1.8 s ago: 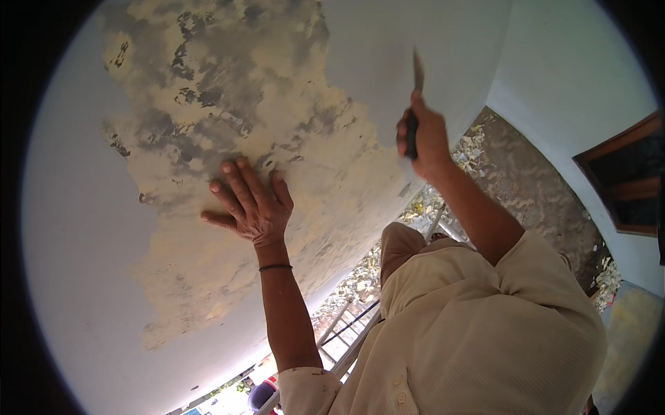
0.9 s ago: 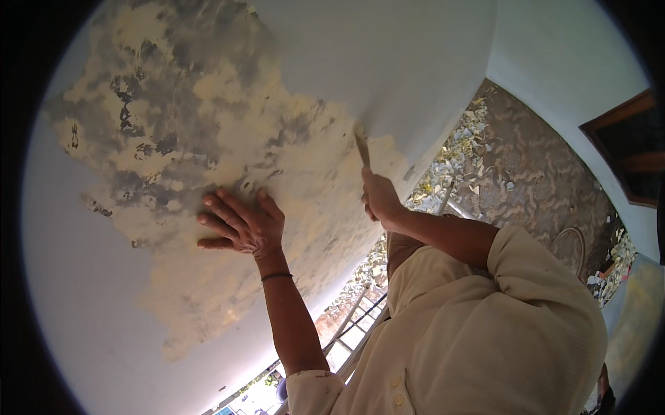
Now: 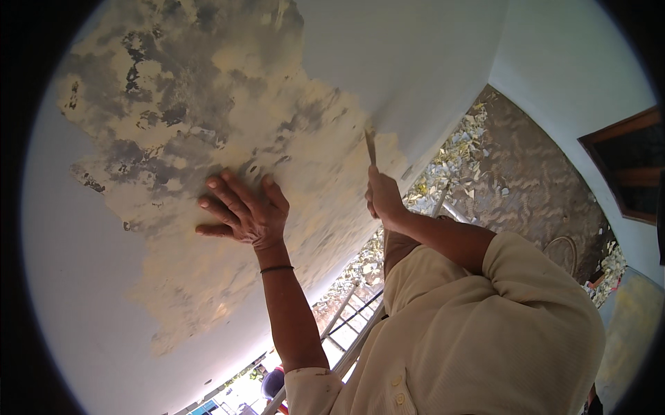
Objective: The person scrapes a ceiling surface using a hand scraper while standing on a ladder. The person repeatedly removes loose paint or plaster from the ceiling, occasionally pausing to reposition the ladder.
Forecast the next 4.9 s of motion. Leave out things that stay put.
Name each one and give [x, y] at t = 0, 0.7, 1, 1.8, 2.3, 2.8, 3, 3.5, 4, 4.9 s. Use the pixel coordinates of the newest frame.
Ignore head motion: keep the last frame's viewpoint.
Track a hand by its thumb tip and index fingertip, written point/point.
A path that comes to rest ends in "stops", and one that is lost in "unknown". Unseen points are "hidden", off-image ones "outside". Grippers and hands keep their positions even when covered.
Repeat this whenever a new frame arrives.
metal paint scraper with black and red handle: [374, 168] [387, 145] [380, 156] [389, 119] [404, 156] [325, 192] [274, 188] [237, 205] [209, 231] [200, 227]
left hand: [265, 177]/[220, 170] [265, 176]/[219, 170] [265, 176]/[221, 169] [285, 170]/[246, 162] [389, 239]/[378, 230] [325, 251]/[319, 248] [309, 261]/[300, 258] [241, 321]/[214, 320] [279, 259]/[213, 254] [293, 264]/[210, 263]
right hand: [372, 165]/[371, 188] [384, 144]/[382, 166] [378, 154]/[377, 176] [384, 120]/[381, 143] [397, 166]/[403, 177] [345, 212]/[330, 178] [293, 207]/[276, 167] [254, 226]/[250, 205] [233, 253]/[213, 219] [218, 242]/[208, 212]

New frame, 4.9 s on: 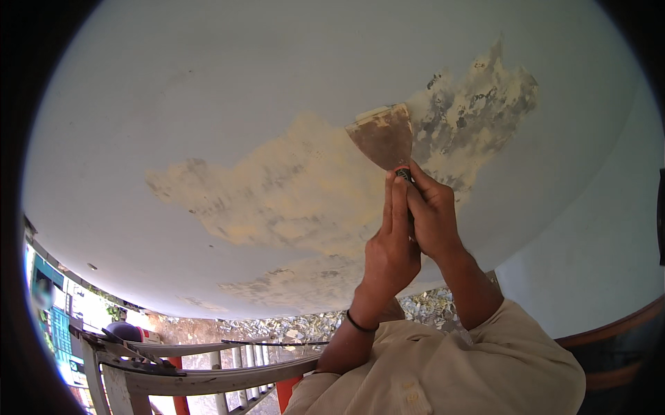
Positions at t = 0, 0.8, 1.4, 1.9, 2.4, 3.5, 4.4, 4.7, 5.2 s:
metal paint scraper with black and red handle: [399, 165] [402, 163] [406, 175] [417, 156] [413, 156] [351, 170] [333, 179] [329, 163] [374, 180]
left hand: [406, 239]/[397, 183] [417, 242]/[401, 188] [417, 248]/[402, 194] [430, 249]/[421, 195] [434, 250]/[427, 202] [342, 231]/[311, 202] [297, 289]/[279, 242] [302, 287]/[292, 243] [303, 278]/[299, 241]
right hand: [404, 182]/[398, 166] [407, 184]/[402, 168] [411, 186]/[405, 170] [423, 174]/[413, 163] [421, 170]/[408, 161] [350, 183]/[341, 179] [332, 192]/[326, 186] [333, 175]/[327, 170] [375, 188]/[367, 184]

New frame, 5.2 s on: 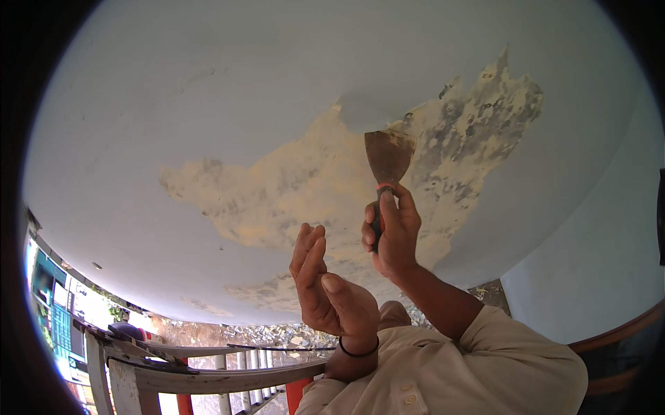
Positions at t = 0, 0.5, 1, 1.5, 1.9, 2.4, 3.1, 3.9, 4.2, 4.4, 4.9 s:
metal paint scraper with black and red handle: [387, 184] [414, 164] [431, 164] [452, 144] [459, 136] [455, 138] [423, 136] [424, 191] [408, 169] [416, 196] [438, 189]
left hand: [321, 275]/[317, 240] [352, 263]/[346, 228] [369, 257]/[373, 231] [386, 252]/[393, 231] [393, 256]/[400, 237] [414, 256]/[419, 244] [402, 256]/[408, 247] [402, 244]/[408, 237] [408, 247]/[413, 241] [403, 245]/[410, 239] [414, 245]/[419, 241]
right hand: [388, 192]/[379, 188] [416, 171]/[407, 170] [437, 172]/[424, 173] [462, 160]/[448, 161] [469, 145]/[455, 143] [463, 148]/[449, 145] [431, 152]/[416, 156] [426, 196]/[416, 192] [413, 183]/[403, 183] [418, 203]/[408, 202] [439, 197]/[428, 196]

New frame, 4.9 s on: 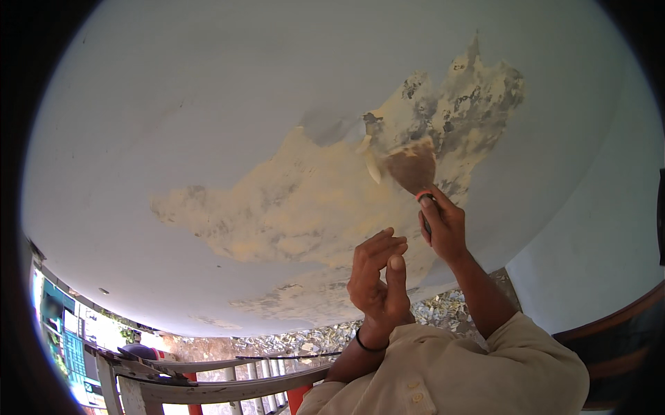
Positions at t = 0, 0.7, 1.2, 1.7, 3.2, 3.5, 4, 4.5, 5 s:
metal paint scraper with black and red handle: [422, 190] [384, 170] [355, 161] [350, 174] [341, 185] [290, 164] [319, 197] [309, 186] [370, 207]
left hand: [396, 252]/[401, 247] [404, 259]/[409, 251] [391, 271]/[398, 259] [373, 254]/[363, 234] [384, 240]/[338, 206] [359, 243]/[308, 214] [365, 229]/[321, 201] [341, 215]/[303, 190] [327, 211]/[295, 198]
right hand: [423, 198]/[413, 197] [389, 181]/[380, 182] [362, 171]/[354, 173] [357, 188]/[348, 192] [344, 194]/[335, 193] [300, 182]/[295, 182] [325, 211]/[319, 204] [308, 203]/[302, 186] [374, 223]/[368, 213]

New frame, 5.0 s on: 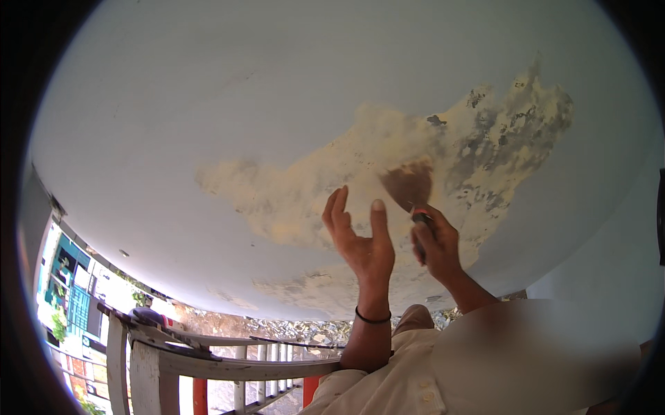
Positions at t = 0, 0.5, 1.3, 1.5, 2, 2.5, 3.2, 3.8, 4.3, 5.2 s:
metal paint scraper with black and red handle: [417, 206] [492, 281] [475, 232] [471, 191] [468, 170] [461, 143] [452, 166] [449, 163] [448, 135] [439, 169]
left hand: [378, 204]/[347, 187] [409, 143]/[355, 119] [385, 107]/[360, 66] [396, 121]/[368, 76] [396, 146]/[369, 101] [399, 145]/[368, 102] [385, 157]/[351, 124] stops
right hand: [419, 224]/[414, 212] [485, 290]/[485, 289] [481, 249]/[474, 232] [480, 211]/[471, 184] [476, 185]/[464, 162] [471, 162]/[461, 139] [458, 180]/[445, 163] [454, 181]/[441, 166] [453, 154]/[437, 144] [441, 182]/[429, 176]

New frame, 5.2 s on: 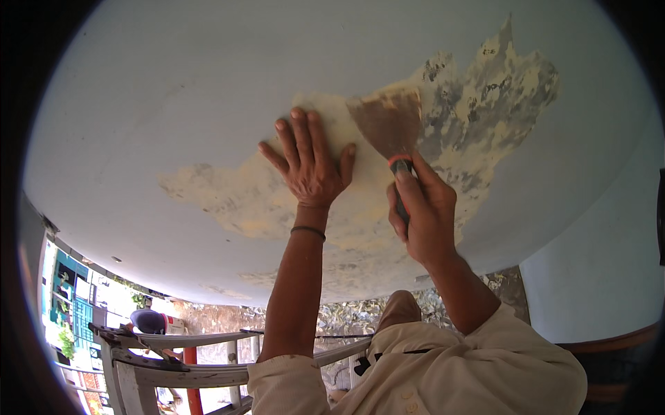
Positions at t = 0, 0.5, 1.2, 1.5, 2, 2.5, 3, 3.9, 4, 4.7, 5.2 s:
metal paint scraper with black and red handle: [398, 154] [384, 117] [376, 152] [368, 135] [378, 163] [379, 156] [381, 157] [381, 105] [376, 101] [356, 144] [360, 90]
right hand: [400, 169]/[387, 162] [388, 140]/[372, 127] [378, 170]/[366, 155] [372, 155]/[358, 148] [381, 179]/[368, 163] [380, 173]/[369, 151] [383, 175]/[373, 151] [382, 127]/[367, 114] [382, 124]/[366, 114] [359, 162]/[346, 157] [362, 114]/[347, 112]

